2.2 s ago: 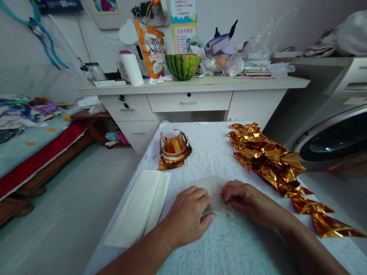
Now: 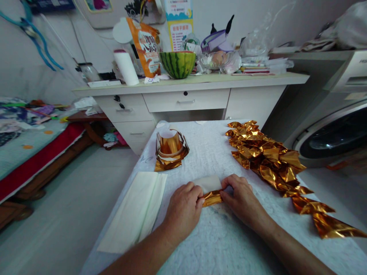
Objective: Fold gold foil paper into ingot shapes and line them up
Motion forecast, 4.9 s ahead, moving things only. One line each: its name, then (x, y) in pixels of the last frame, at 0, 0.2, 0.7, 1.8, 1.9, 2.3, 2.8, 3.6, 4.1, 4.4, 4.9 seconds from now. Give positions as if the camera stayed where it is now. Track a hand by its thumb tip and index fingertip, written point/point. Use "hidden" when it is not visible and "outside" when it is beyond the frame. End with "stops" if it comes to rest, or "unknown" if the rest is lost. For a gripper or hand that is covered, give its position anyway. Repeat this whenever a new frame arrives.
right hand: (223, 192)/(222, 191) (222, 192)/(221, 192) (221, 191)/(219, 191) (223, 189)/(219, 185) (222, 189)/(220, 185) (223, 189)/(220, 185) (223, 190)/(219, 186) (223, 190)/(218, 187) (215, 194)/(216, 199) (208, 195)/(214, 196) (207, 198)/(213, 196)

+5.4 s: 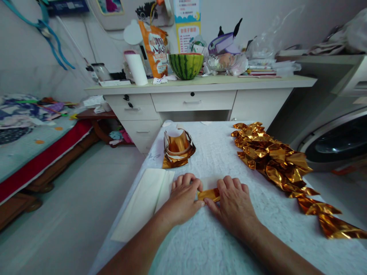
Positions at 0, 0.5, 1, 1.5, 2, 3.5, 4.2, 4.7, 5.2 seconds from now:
left hand: (200, 202)/(201, 192) (200, 203)/(201, 192) (198, 203)/(201, 193) (197, 202)/(206, 194) (202, 201)/(206, 203) (214, 207)/(214, 200) (201, 188)/(207, 192) (203, 188)/(209, 189) (210, 209)/(215, 202)
right hand: (206, 197)/(218, 192) (218, 196)/(224, 191) (230, 191)/(233, 188) (236, 192)/(232, 191) (227, 194)/(225, 198) (233, 202)/(221, 199) (230, 192)/(224, 195) (226, 195)/(222, 201) (222, 204)/(218, 208)

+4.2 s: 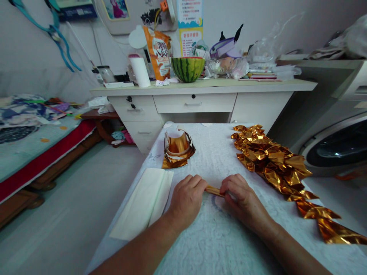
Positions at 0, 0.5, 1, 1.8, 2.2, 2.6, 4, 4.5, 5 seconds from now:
left hand: (199, 189)/(205, 193) (202, 189)/(207, 190) (208, 210)/(213, 204) (210, 201)/(209, 204) (209, 199)/(209, 203) (207, 199)/(207, 202) (206, 199)/(207, 198) (202, 200)/(206, 198) (200, 200)/(206, 198)
right hand: (228, 193)/(222, 197) (224, 196)/(220, 202) (220, 206)/(216, 209) (220, 202)/(220, 207) (220, 200)/(220, 206) (219, 199)/(220, 206) (214, 199)/(217, 195) (222, 201)/(215, 189) (228, 202)/(218, 186)

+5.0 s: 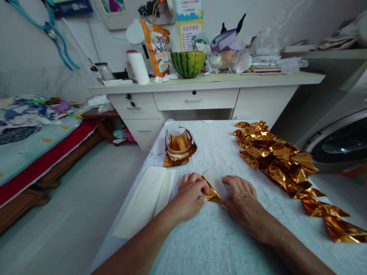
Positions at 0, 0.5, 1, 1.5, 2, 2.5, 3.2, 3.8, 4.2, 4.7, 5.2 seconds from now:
gold foil sheet with white backing: (215, 189) (213, 189) (215, 189) (218, 177) (223, 179) (221, 181) (220, 193) (218, 193) stops
left hand: (202, 198)/(208, 196) (199, 183)/(200, 175) (202, 184)/(202, 186) (203, 178)/(198, 181) (202, 197)/(211, 176) (211, 192)/(216, 193) (222, 215)/(220, 220) (215, 207)/(216, 211) stops
right hand: (231, 200)/(221, 184) (222, 200)/(221, 190) (225, 200)/(222, 184) (226, 186)/(223, 179) (232, 179)/(241, 173) (231, 182)/(234, 179) (230, 191)/(230, 196) (225, 209)/(221, 208) (220, 205)/(221, 209) (217, 205)/(219, 212) (222, 207)/(220, 208)

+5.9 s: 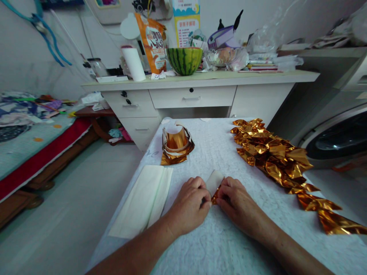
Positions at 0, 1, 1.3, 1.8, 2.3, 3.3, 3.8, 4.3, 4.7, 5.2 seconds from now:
left hand: (207, 203)/(210, 207) (207, 201)/(209, 205) (207, 200)/(209, 203) (206, 201)/(209, 203) (207, 203)/(209, 204) (205, 201)/(208, 203) (205, 202)/(209, 203) (213, 201)/(209, 202) (213, 202)/(210, 201) (211, 201)/(206, 173)
right hand: (220, 199)/(219, 206) (220, 197)/(221, 204) (220, 198)/(220, 203) (220, 198)/(218, 200) (221, 197)/(218, 200) (223, 198)/(208, 185) (227, 198)/(214, 179) (226, 183)/(226, 179) (225, 181)/(225, 181) (224, 182)/(223, 179)

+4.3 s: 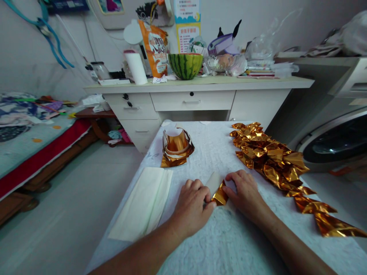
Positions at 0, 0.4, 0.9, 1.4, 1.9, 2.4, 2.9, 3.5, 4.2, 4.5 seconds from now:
gold foil sheet with white backing: (217, 191) (217, 191) (215, 188) (214, 185) (217, 178) (211, 183) (212, 183) (221, 204) (221, 205) (222, 208)
left hand: (213, 204)/(209, 205) (212, 205)/(209, 203) (211, 203)/(206, 176) (208, 196)/(205, 171) (208, 181)/(208, 183) (202, 181)/(200, 178) (208, 191)/(207, 170) (211, 208)/(225, 203) (212, 206)/(229, 192) (212, 208)/(230, 193)
right hand: (225, 186)/(225, 182) (224, 184)/(224, 184) (224, 184)/(222, 181) (222, 183)/(223, 183) (223, 184)/(221, 178) (215, 192)/(216, 191) (215, 192)/(215, 189) (222, 184)/(221, 177) (224, 179)/(226, 189) (221, 183)/(226, 192)

